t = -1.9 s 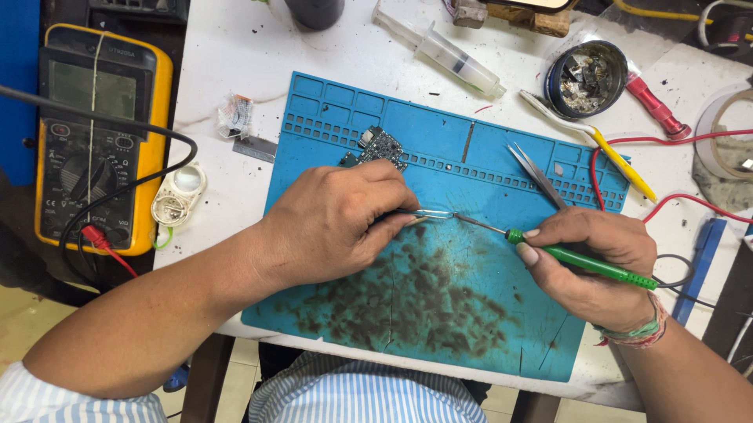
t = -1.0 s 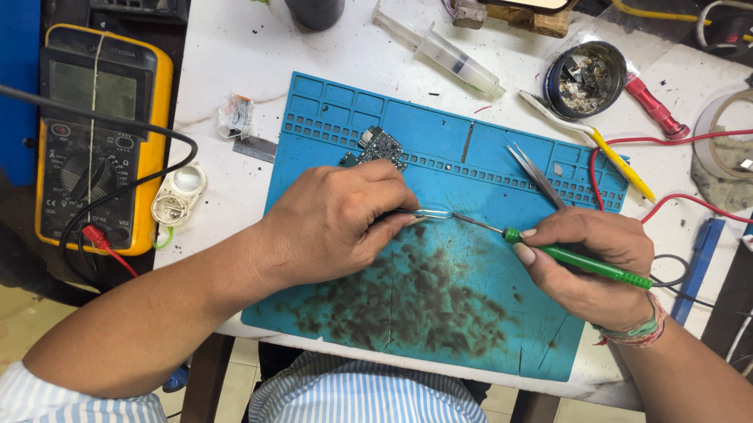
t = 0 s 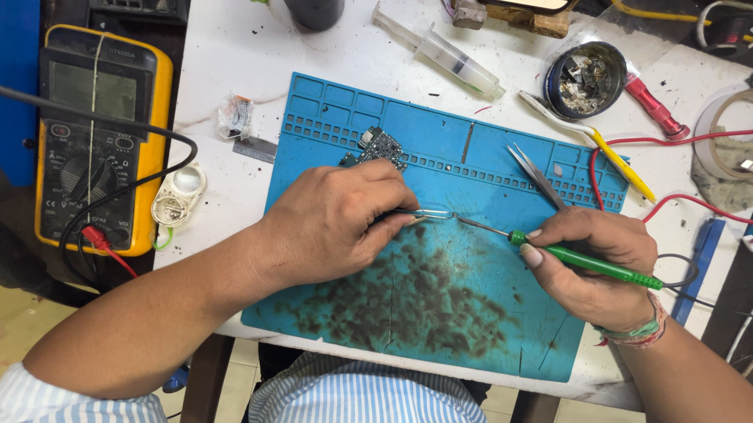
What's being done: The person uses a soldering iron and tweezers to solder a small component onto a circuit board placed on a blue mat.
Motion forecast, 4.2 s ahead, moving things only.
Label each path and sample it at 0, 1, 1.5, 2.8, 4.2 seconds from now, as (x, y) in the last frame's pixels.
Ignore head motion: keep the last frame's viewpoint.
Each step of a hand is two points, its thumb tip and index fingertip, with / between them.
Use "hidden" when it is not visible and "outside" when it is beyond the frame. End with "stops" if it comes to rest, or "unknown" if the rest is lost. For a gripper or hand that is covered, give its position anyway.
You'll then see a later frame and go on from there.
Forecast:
green soldering iron: (561, 253) (564, 254) (565, 253) (570, 239) (567, 232)
metal tweezers: (409, 213) (409, 213) (403, 210) (414, 205) (421, 185)
left hand: (412, 224)/(404, 213) (412, 223)/(404, 214) (409, 225)/(404, 210) (424, 216)/(433, 194) (420, 203)/(425, 185)
right hand: (533, 249)/(540, 239) (536, 249)/(542, 242) (538, 248)/(545, 240) (552, 229)/(562, 213) (541, 225)/(547, 217)

